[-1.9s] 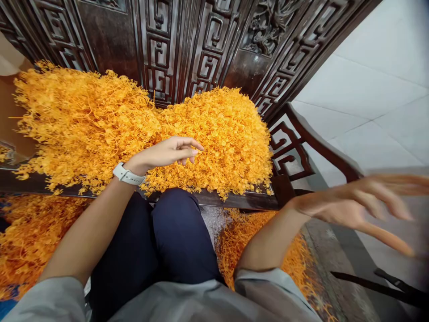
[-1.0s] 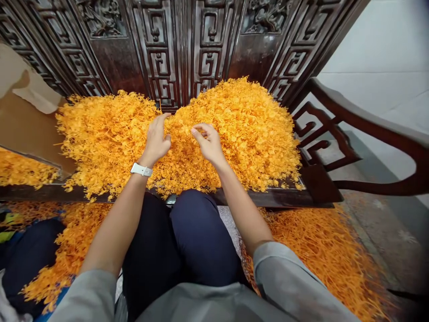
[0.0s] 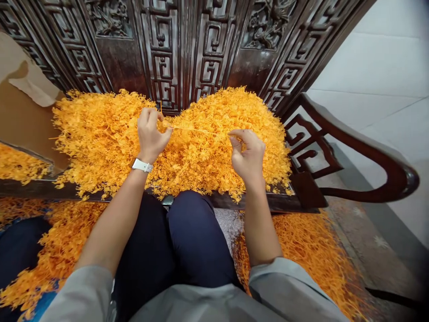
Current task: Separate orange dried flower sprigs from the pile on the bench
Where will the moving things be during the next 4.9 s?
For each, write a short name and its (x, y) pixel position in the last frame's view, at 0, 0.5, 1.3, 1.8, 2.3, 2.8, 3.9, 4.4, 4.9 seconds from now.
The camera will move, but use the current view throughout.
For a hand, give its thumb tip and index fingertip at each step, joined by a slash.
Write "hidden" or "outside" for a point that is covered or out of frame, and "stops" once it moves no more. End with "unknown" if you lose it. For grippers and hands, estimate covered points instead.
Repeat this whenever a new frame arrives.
orange dried flower sprig: (194, 131) (196, 133) (199, 135) (203, 138) (202, 144) (200, 140) hidden (204, 143) (201, 156)
left hand: (170, 122)/(164, 119) (189, 134)/(178, 119) (199, 134)/(197, 122) (199, 143)/(196, 145) (195, 134)/(192, 136) (197, 132)/(183, 143) (184, 120)/(174, 132) (208, 134)/(205, 133) (206, 134)/(199, 140)
right hand: (233, 137)/(227, 137) (260, 94)/(253, 87) (202, 135)/(204, 122) (209, 133)/(211, 138) (221, 138)/(208, 136) (211, 143)/(211, 153) (246, 138)/(238, 149) (216, 126)/(215, 138) (204, 130)/(209, 140)

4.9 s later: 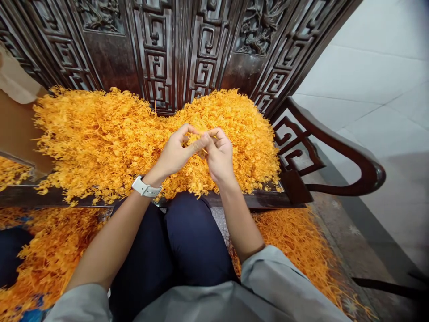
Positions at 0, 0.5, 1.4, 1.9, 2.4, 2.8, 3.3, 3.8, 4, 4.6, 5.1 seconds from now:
orange dried flower sprig: (200, 157) (185, 161) (193, 142) (177, 154) (196, 143) (191, 158) (190, 168) (180, 177) (177, 177) (180, 176) (187, 166)
left hand: (206, 135)/(198, 141) (187, 117)/(190, 139) (203, 137)/(192, 137) (177, 117)/(174, 134) (206, 132)/(198, 134) (200, 131)/(190, 150) (206, 134)/(194, 155) (207, 139)/(191, 158) (205, 137)/(187, 155) (168, 110)/(168, 137) (203, 133)/(187, 151)
right hand: (204, 131)/(207, 140) (223, 120)/(215, 140) (204, 122)/(209, 136) (237, 113)/(235, 124) (206, 128)/(208, 132) (195, 131)/(196, 128) (220, 124)/(208, 143) (216, 119)/(210, 130) (205, 132)/(208, 142) (230, 119)/(232, 116) (199, 134)/(194, 133)

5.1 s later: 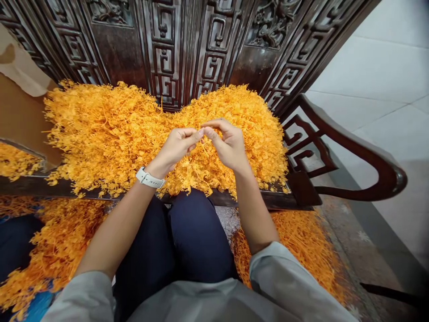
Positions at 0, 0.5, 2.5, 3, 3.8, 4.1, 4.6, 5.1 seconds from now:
orange dried flower sprig: (193, 163) (189, 157) (190, 153) (208, 150) (205, 141) hidden hidden hidden
thin orange flower stem: hidden hidden hidden hidden hidden hidden (173, 97) (208, 133)
left hand: (211, 129)/(193, 147) (191, 114)/(188, 134) (190, 112)/(200, 133) (217, 139)/(213, 149) (214, 142)/(209, 144) (202, 127)/(195, 136) (188, 112)/(178, 121) (206, 131)/(206, 130)
right hand: (206, 130)/(201, 129) (200, 149)/(202, 156) (292, 168)/(274, 159) (223, 131)/(222, 132) (217, 134)/(214, 137) (222, 151)/(217, 158) (237, 113)/(248, 105) (206, 142)/(211, 128)

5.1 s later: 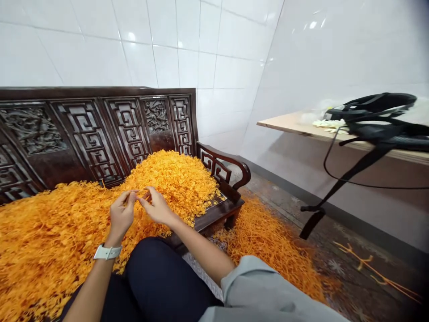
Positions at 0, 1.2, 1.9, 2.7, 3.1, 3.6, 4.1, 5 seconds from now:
thin orange flower stem: (139, 193) (91, 193) (98, 191) (97, 194) (100, 193) (108, 188) (91, 184) (90, 183)
left hand: (135, 193)/(137, 192) (83, 194)/(92, 197) (109, 194)/(112, 200) (98, 194)/(100, 199) (106, 199)/(107, 202) (100, 191)/(104, 195) (89, 194)/(93, 199) (96, 200)/(94, 207)
right hand: (139, 199)/(142, 189) (144, 181)/(142, 183) (131, 192)/(141, 203) (147, 179)/(150, 176) (111, 255)/(107, 269) (144, 186)/(145, 185) (99, 317)/(102, 321) (117, 221)/(115, 224)

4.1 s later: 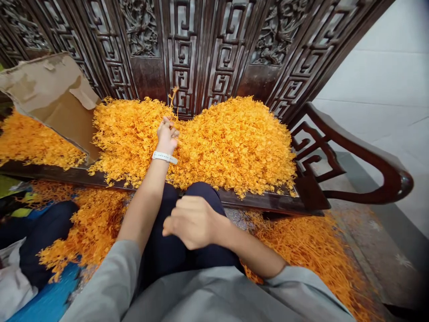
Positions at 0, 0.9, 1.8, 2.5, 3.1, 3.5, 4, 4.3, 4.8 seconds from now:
thin orange flower stem: (172, 103) (172, 100) (148, 94) hidden hidden hidden hidden hidden hidden
branched orange dried flower sprig: hidden hidden hidden (203, 149) (211, 145) (229, 149) (235, 148) (242, 144) (228, 148)
left hand: (167, 113)/(170, 120) (171, 123)/(170, 128) (156, 119)/(155, 121) (211, 134)/(206, 131) (214, 128)/(206, 138) (226, 151)/(220, 150) (219, 156)/(211, 163) (228, 157)/(220, 164) (205, 150)/(217, 146)
right hand: (169, 222)/(170, 226) (187, 153)/(185, 154) (215, 155)/(216, 138) (213, 133)/(213, 139) (221, 129)/(221, 143) (238, 129)/(241, 135) (232, 132)/(236, 136) (261, 105)/(260, 117) (242, 98)/(238, 103)

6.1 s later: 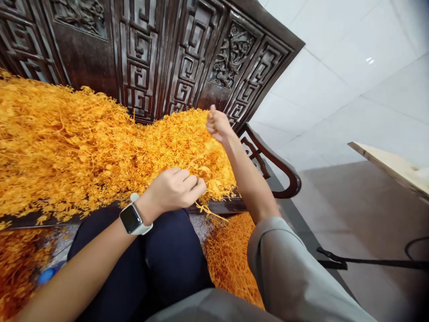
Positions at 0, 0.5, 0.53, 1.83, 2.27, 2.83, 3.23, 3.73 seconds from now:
branched orange dried flower sprig: (211, 191) (201, 178) (201, 177) (186, 161) (191, 163) (179, 163) (190, 171) (170, 157)
small orange flower piece: hidden hidden hidden hidden (215, 158) (208, 93) hidden hidden
left hand: (196, 179)/(195, 183) (184, 169)/(186, 175) (183, 169)/(186, 174) (165, 163)/(173, 164) (169, 161)/(182, 163) (165, 153)/(177, 154) (175, 167)/(181, 172) (152, 152)/(166, 151)
right hand: (210, 104)/(211, 121) (208, 142)/(193, 141) (202, 151)/(191, 148) (187, 140)/(178, 144) (204, 142)/(210, 142) (231, 129)/(229, 119) (192, 170)/(195, 173) unknown

